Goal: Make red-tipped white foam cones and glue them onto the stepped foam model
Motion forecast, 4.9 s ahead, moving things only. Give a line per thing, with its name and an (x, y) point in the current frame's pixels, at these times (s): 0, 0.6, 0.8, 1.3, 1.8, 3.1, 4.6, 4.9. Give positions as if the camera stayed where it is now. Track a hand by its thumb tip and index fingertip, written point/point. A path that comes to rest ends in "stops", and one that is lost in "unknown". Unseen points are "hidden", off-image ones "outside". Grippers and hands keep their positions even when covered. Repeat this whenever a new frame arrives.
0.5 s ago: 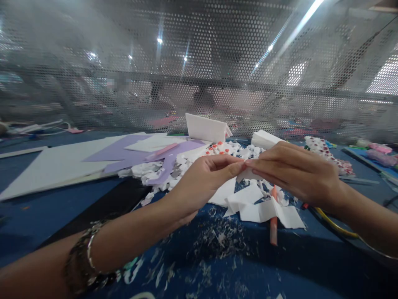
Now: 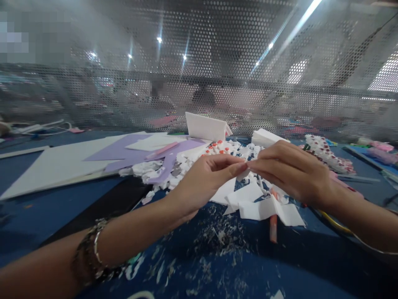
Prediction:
white foam strip rolled into a cone: (245, 173) (251, 173) (257, 180) (254, 177) (261, 183) (250, 177) (264, 182) (261, 187)
left hand: (249, 164)/(249, 173) (250, 166)/(248, 168) (250, 167)/(250, 171) (253, 175)/(256, 170) (251, 170)/(252, 170) (253, 163)/(253, 174) (249, 166)/(247, 147) (250, 168)/(249, 165)
right hand: (258, 173)/(251, 172) (254, 167)/(257, 170) (254, 171)/(259, 173) (250, 170)/(258, 174) (257, 168)/(257, 167) (261, 181)/(250, 174) (256, 163)/(257, 166) (255, 167)/(258, 169)

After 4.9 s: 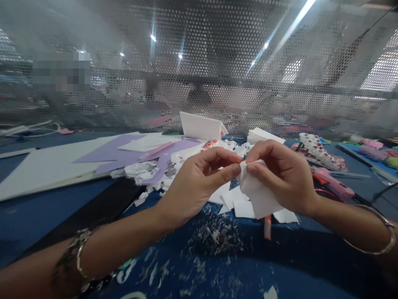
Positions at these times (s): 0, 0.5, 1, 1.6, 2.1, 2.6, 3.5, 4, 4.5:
white foam strip rolled into a cone: (252, 184) (250, 184) (239, 173) (240, 171) (245, 175) (252, 176) (253, 185) (240, 170) (239, 168)
left hand: (242, 166)/(242, 164) (248, 172)/(251, 171) (239, 159)/(240, 167) (243, 165)/(243, 170) (240, 173)/(245, 169) (238, 166)/(249, 158) (243, 177)/(249, 173) (241, 163)/(236, 166) (243, 169)/(238, 172)
right hand: (247, 165)/(250, 167) (246, 172)/(255, 170) (250, 174)/(237, 167) (254, 170)/(250, 170) (247, 169)/(250, 168) (251, 163)/(252, 166) (248, 176)/(254, 176) (250, 174)/(242, 168) (252, 172)/(248, 170)

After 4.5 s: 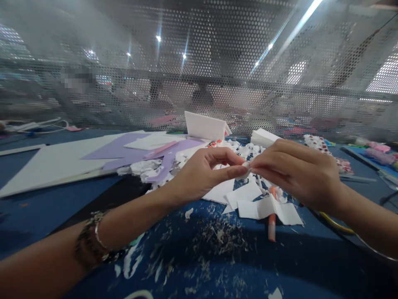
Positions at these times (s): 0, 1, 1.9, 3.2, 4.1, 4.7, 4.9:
white foam strip rolled into a cone: (246, 169) (254, 172) (247, 169) (253, 170) (250, 167) (247, 165) (247, 164)
left hand: (249, 169)/(244, 172) (246, 163)/(252, 146) (246, 161)/(246, 164) (251, 166)/(261, 160) (251, 167)/(254, 166) (249, 164)/(249, 167) (250, 165)/(250, 163)
right hand: (258, 173)/(254, 171) (254, 162)/(257, 164) (253, 179)/(249, 169) (260, 167)/(260, 170) (255, 173)/(252, 163) (262, 172)/(250, 164) (262, 170)/(253, 167)

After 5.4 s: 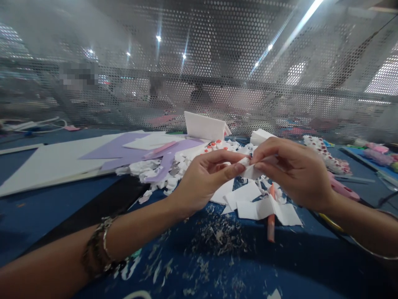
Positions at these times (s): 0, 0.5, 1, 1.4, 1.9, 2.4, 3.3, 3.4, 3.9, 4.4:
white foam strip rolled into a cone: (248, 168) (249, 170) (249, 171) (248, 172) (253, 174) (254, 178) (251, 173) (251, 170) (245, 161) (246, 162)
left hand: (247, 166)/(248, 161) (248, 168)/(255, 167) (247, 166)/(248, 159) (253, 181)/(258, 171) (251, 175)/(258, 175) (246, 176)/(251, 164) (248, 178)/(251, 176) (247, 173)/(250, 171) (243, 169)/(245, 166) (246, 167)/(246, 171)
right hand: (254, 164)/(254, 167) (256, 169)/(258, 171) (252, 170)/(256, 170) (249, 176)/(263, 178) (254, 182)/(265, 179) (255, 188)/(254, 178) (250, 180)/(256, 168) (250, 180)/(254, 163) (261, 176)/(247, 166) (264, 174)/(253, 166)

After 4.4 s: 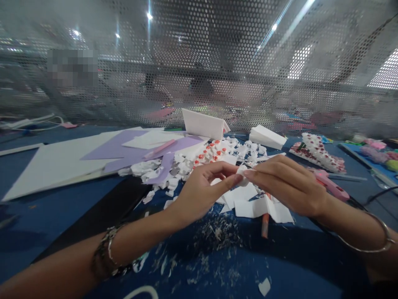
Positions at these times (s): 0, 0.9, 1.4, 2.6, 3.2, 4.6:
white foam strip rolled into a cone: (242, 172) (247, 184) (246, 180) (243, 179) (244, 183) (244, 185)
left hand: (242, 176)/(243, 178) (244, 187)/(247, 186) (240, 182)/(252, 181) (247, 184)/(246, 182) (248, 189)/(249, 189) (246, 189)/(250, 189)
right hand: (259, 184)/(248, 178) (249, 190)/(255, 186) (253, 184)/(255, 181) (259, 193)/(245, 184) (260, 191)/(249, 187) (257, 193)/(248, 190)

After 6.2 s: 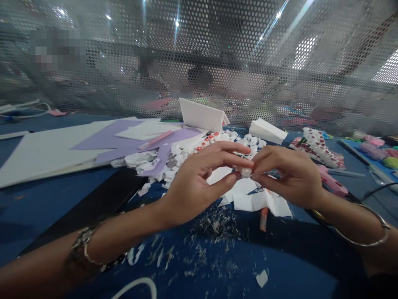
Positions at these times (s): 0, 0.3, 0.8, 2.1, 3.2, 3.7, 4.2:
white foam strip rolled into a cone: (246, 172) (247, 177) (244, 175) (227, 220) (226, 219) (226, 216) (226, 223)
pink hot glue gun: (327, 178) (327, 178) (327, 178) (331, 162) (271, 190) (272, 189) (312, 174)
left hand: (238, 175)/(251, 171) (237, 177)/(252, 172) (241, 182)/(249, 176) (220, 223)/(224, 222) (223, 224)/(224, 214) (221, 221)/(222, 211) (221, 226)/(224, 220)
right hand: (253, 177)/(257, 182) (253, 185)/(255, 187) (250, 180)/(254, 183) (329, 170)/(334, 171) (276, 214)/(276, 192) (278, 212)/(279, 192) (309, 179)/(321, 176)

